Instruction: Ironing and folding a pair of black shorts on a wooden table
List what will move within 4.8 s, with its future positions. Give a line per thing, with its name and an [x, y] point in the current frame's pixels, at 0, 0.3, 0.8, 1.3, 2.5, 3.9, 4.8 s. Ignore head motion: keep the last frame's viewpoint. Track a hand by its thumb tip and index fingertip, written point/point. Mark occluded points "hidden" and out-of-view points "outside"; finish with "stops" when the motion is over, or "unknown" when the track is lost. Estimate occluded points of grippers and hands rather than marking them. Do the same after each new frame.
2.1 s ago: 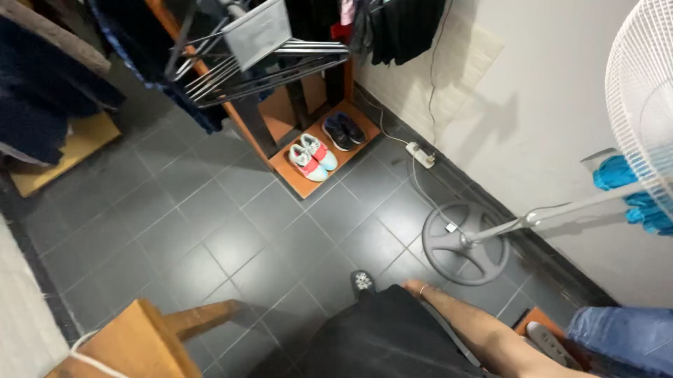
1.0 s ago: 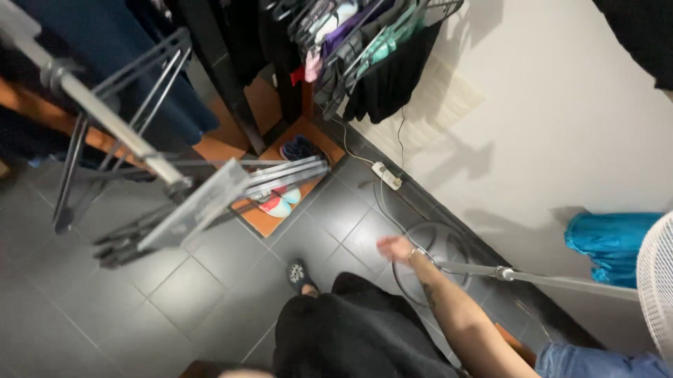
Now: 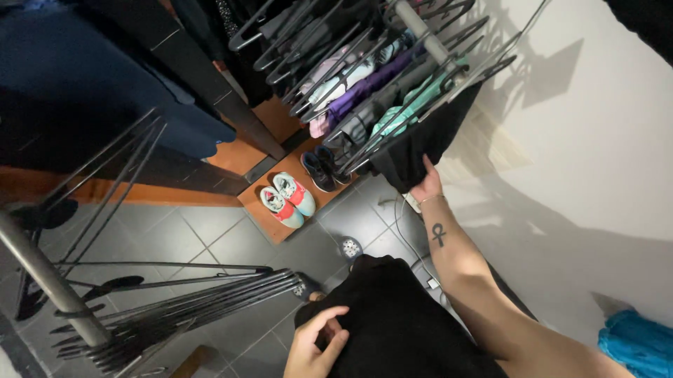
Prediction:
black shorts: [421, 145] [420, 151] [415, 163] [420, 172] [398, 241] outside outside
left hand: [346, 331]/[349, 311] [359, 327]/[360, 308] [366, 323]/[366, 306] [371, 327]/[372, 308] [356, 326]/[358, 309] outside outside
right hand: [428, 155]/[414, 149] [414, 163]/[405, 160] [412, 188]/[411, 186] [416, 215]/[424, 213] [401, 237]/[408, 224] outside outside

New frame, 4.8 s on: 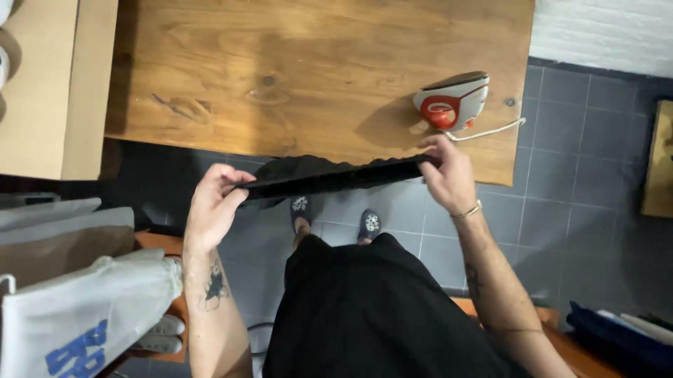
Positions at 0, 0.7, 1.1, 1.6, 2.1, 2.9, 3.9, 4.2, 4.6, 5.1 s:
black shorts: [336, 176] [284, 141] [292, 151] [289, 138] [292, 92] [290, 15] [297, 32] [298, 43] [306, 53] [306, 56]
left hand: [246, 191]/[238, 179] [183, 136]/[197, 148] [198, 141]/[218, 139] [193, 133]/[194, 104] [180, 43]/[186, 34] outside [297, 132]/[292, 103] [283, 145]/[289, 133] [297, 154]/[301, 143] [302, 155]/[301, 149]
right hand: [423, 163]/[416, 148] [382, 145]/[361, 160] [388, 160]/[371, 157] [379, 148]/[385, 120] [397, 79]/[400, 67] outside [362, 144]/[379, 114] [391, 142]/[387, 127] [402, 145]/[401, 136] [405, 154]/[412, 151]

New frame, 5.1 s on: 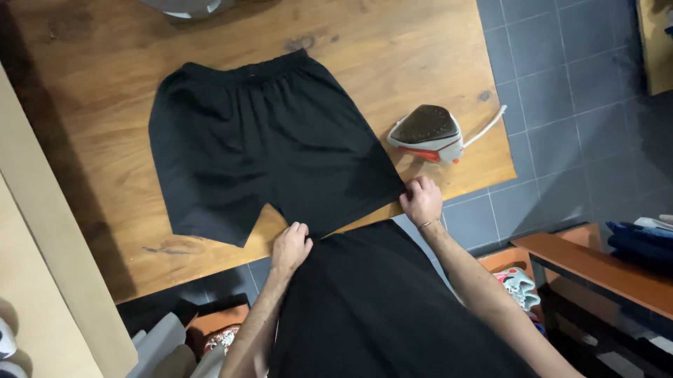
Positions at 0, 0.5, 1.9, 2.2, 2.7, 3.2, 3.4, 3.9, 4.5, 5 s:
black shorts: [268, 147] [269, 147] [260, 141] [258, 143] [266, 149] [271, 146] [270, 146] [259, 135] [260, 142] [254, 138]
white and orange iron: [427, 134] [427, 134] [306, 166] [310, 164] [302, 171] [317, 122] [315, 118] [316, 105] [293, 112] [305, 105]
left hand: [309, 240]/[306, 235] [320, 244]/[309, 238] [250, 84]/[240, 73] [250, 90]/[235, 72] [296, 73]/[283, 61] [299, 66]/[293, 56] [301, 62]/[295, 52] [281, 75]/[262, 57] [258, 93]/[249, 77] [279, 71]/[260, 61]
right hand: [403, 194]/[409, 189] [408, 198]/[417, 197] [303, 178]/[313, 158] [307, 176]/[319, 153] [302, 181]/[313, 153] [314, 130]/[322, 107] [312, 123]/[329, 109] [312, 109]/[331, 97] [288, 125]/[300, 110] [301, 112]/[317, 93]

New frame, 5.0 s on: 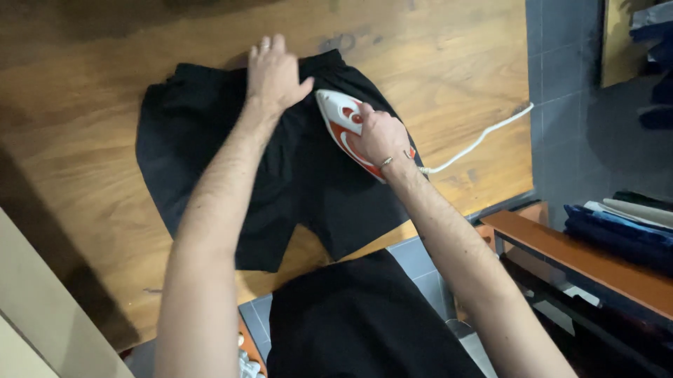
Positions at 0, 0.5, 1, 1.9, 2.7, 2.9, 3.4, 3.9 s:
black shorts: [282, 160] [286, 160] [280, 155] [291, 155] [289, 152] [289, 148] [300, 159] [298, 166]
white and orange iron: [357, 131] [365, 133] [367, 126] [379, 217] [372, 202] [380, 211] [408, 228] [391, 187]
left hand: [315, 80]/[288, 64] [326, 75]/[327, 73] [303, 114]/[334, 64] [311, 131]/[336, 86] [287, 167]/[326, 101] [287, 167]/[328, 101] [312, 169]/[323, 126] [347, 251]/[327, 199]
right hand: [347, 136]/[363, 112] [355, 133]/[377, 120] [357, 124]/[377, 113] [370, 235]/[365, 209] [370, 214]/[361, 200] [373, 224]/[365, 212] [402, 245]/[393, 218] [381, 186]/[396, 170]

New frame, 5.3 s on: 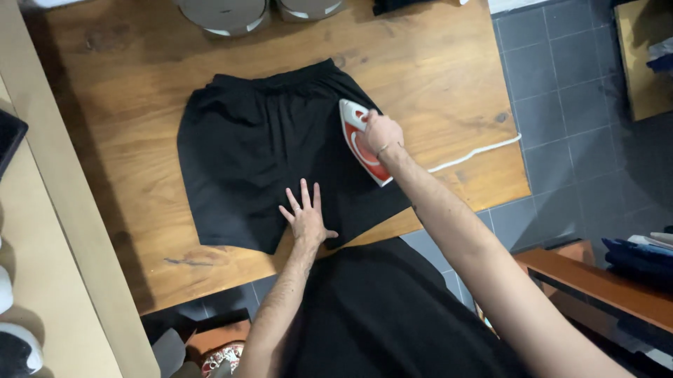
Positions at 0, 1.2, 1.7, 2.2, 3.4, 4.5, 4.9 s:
black shorts: [288, 158] [292, 155] [293, 156] [291, 153] [311, 155] [307, 159] [302, 159]
white and orange iron: [366, 141] [383, 184] [400, 197] [509, 183] [293, 232] [276, 220] [281, 224]
left hand: [334, 239]/[316, 186] [337, 243]/[318, 200] [332, 222]/[334, 205] [384, 204]/[376, 176] [229, 207]/[219, 210] [213, 216]/[215, 195] [248, 171]/[257, 153]
right hand: [356, 133]/[370, 119] [377, 200]/[365, 176] [399, 215]/[386, 190] [507, 199]/[532, 179] [289, 240]/[304, 212] [270, 236]/[267, 214] [268, 241]/[270, 214]

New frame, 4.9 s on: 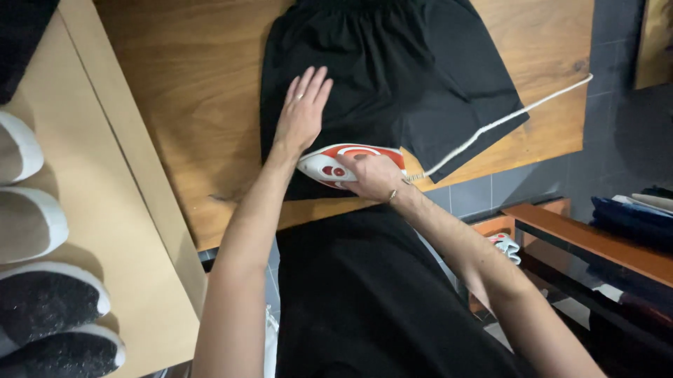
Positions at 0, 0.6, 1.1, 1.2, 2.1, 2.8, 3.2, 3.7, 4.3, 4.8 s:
black shorts: [387, 92] [382, 91] [379, 84] [376, 80] [375, 79] [373, 78] [373, 70] [373, 76] [385, 79] [386, 77]
white and orange iron: [352, 167] [362, 154] [361, 150] [362, 149] [351, 116] [323, 74] [324, 88] [359, 86] [349, 76] [330, 106]
left hand: [320, 102]/[331, 81] [324, 88]/[319, 46] [315, 80]/[311, 41] [319, 61]/[321, 49] [324, 43]/[334, 15] [290, 17]/[293, 0] [275, 1]/outside [346, 11]/outside [320, 21]/outside [320, 1]/outside
right hand: [338, 185]/[339, 154] [349, 167]/[356, 136] [355, 161]/[366, 132] [357, 155]/[363, 122] [346, 128]/[359, 105] [309, 86]/[314, 59] [319, 89]/[329, 64] [353, 90]/[365, 65] [332, 84]/[346, 58] [311, 121]/[316, 96]

